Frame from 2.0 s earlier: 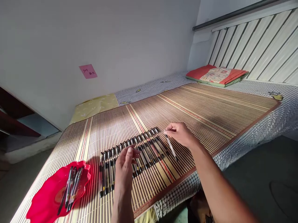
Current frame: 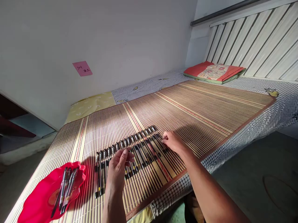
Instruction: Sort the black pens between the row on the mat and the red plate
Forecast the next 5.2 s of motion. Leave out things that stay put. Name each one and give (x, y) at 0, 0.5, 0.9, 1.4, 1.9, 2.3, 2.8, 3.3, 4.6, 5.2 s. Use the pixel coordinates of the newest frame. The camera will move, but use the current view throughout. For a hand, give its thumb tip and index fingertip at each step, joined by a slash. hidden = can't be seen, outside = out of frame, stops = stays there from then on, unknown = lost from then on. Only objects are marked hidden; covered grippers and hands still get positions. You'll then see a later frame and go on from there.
black gel pen: hidden hidden hidden hidden hidden hidden hidden (63, 193) (150, 154) (128, 154)
pen cap: hidden hidden hidden hidden hidden hidden hidden hidden (155, 135) (157, 122)
left hand: (129, 149)/(131, 150) (130, 148)/(132, 150) (130, 149)/(133, 150) (131, 149)/(133, 150) (131, 149)/(133, 150) (132, 149)/(134, 149) (114, 166)/(117, 165) (67, 182)/(62, 188) (152, 151)/(150, 158) (130, 148)/(130, 151)
right hand: (162, 141)/(163, 141) (163, 141)/(161, 143) (162, 141)/(161, 143) (167, 139)/(166, 142) (167, 141)/(166, 143) (168, 135)/(166, 139) (167, 127)/(166, 127) (167, 125)/(166, 126) (159, 123)/(158, 131) (155, 124)/(157, 124)

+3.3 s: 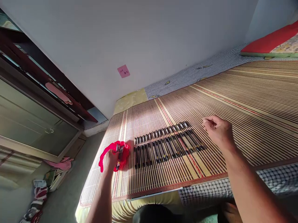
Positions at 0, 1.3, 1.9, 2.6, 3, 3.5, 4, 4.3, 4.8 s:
black gel pen: (116, 157) (181, 144) (160, 140) (161, 139) (161, 139) (162, 138) (164, 137) (163, 139) (167, 140)
pen cap: hidden (187, 127) (191, 116) (189, 121) stops
left hand: (118, 151)/(115, 154) (184, 141)/(180, 148) (162, 135)/(161, 138) (162, 135)/(161, 138) (162, 136)/(162, 139) (164, 136)/(163, 139) (168, 137)/(164, 137) (169, 137)/(166, 139) (173, 139)/(168, 142)
right hand: (204, 120)/(202, 121) (193, 116)/(191, 125) (188, 118)/(190, 119) (187, 120)/(188, 119) (187, 121)/(188, 120) (188, 121)/(189, 120) (163, 130)/(165, 132) (163, 128)/(165, 131) (166, 131)/(170, 134)

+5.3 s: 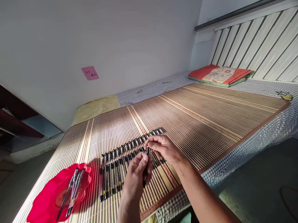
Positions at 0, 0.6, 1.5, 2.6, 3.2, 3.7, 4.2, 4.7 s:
black gel pen: (146, 164) (148, 164) (146, 157) (170, 141) (173, 144) stops
left hand: (150, 154)/(148, 163) (151, 152)/(150, 162) (148, 156)/(147, 162) (135, 150)/(136, 145) (133, 151)/(136, 149) (135, 151)/(138, 150) (137, 151)/(139, 150) (139, 151)/(141, 151)
right hand: (145, 143)/(144, 148) (146, 144)/(144, 146) (146, 138)/(147, 138) (163, 134)/(164, 135) (166, 136)/(166, 137) (171, 138)/(171, 139) (175, 143)/(171, 141) (174, 141)/(171, 141)

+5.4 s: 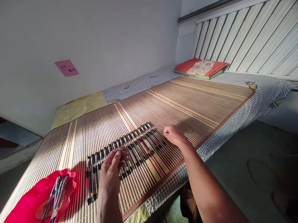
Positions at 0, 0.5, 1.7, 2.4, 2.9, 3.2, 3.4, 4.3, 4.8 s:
black gel pen: (50, 200) (50, 200) (34, 209) (136, 150) (120, 154) (119, 152) (120, 152) (122, 155) (123, 155)
pen cap: hidden hidden hidden (137, 136) (156, 117) (152, 123) stops
left hand: (120, 150)/(124, 149) (120, 150)/(123, 149) (51, 198)/(34, 213) (138, 147)/(138, 154) (123, 147)/(128, 150) (124, 148)/(125, 153) (123, 148)/(127, 151) (127, 148)/(126, 151) (132, 149)/(130, 154)
right hand: (168, 134)/(169, 138) (167, 133)/(168, 137) (192, 116)/(184, 115) (132, 139)/(131, 142) (153, 117)/(157, 121) (150, 123)/(152, 122) (150, 124)/(152, 123) (137, 121)/(139, 125) (125, 140)/(128, 142)

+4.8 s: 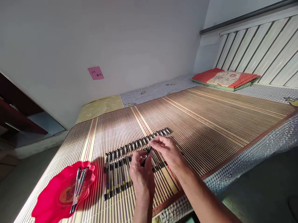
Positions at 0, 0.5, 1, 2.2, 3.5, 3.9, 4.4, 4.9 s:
black gel pen: (146, 156) (155, 155) (153, 158) (156, 156) (181, 145) stops
left hand: (152, 153)/(149, 157) (158, 153)/(155, 158) (159, 154)/(154, 161) (158, 156)/(155, 161) (148, 151)/(149, 149) stops
right hand: (148, 142)/(149, 145) (154, 142)/(153, 147) (153, 143)/(151, 147) (157, 139)/(155, 141) (174, 136)/(174, 137) (175, 136)/(175, 137) (181, 139)/(180, 140) (180, 139)/(178, 139)

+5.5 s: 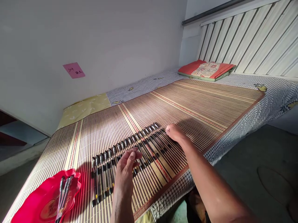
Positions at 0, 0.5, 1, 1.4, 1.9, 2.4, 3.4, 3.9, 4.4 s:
black gel pen: (61, 195) (61, 195) (61, 195) (61, 195) (60, 199) (62, 179) (142, 162) (130, 157) (130, 156)
pen cap: hidden hidden hidden (49, 194) (61, 187) (59, 163) (176, 112) (158, 122) (159, 123)
left hand: (135, 150)/(138, 149) (135, 150)/(139, 149) (141, 153)/(140, 165) (151, 172)/(144, 185) (62, 188)/(58, 194) (65, 172)/(65, 180) (145, 153)/(144, 161) (132, 150)/(132, 155) (130, 151)/(132, 154)

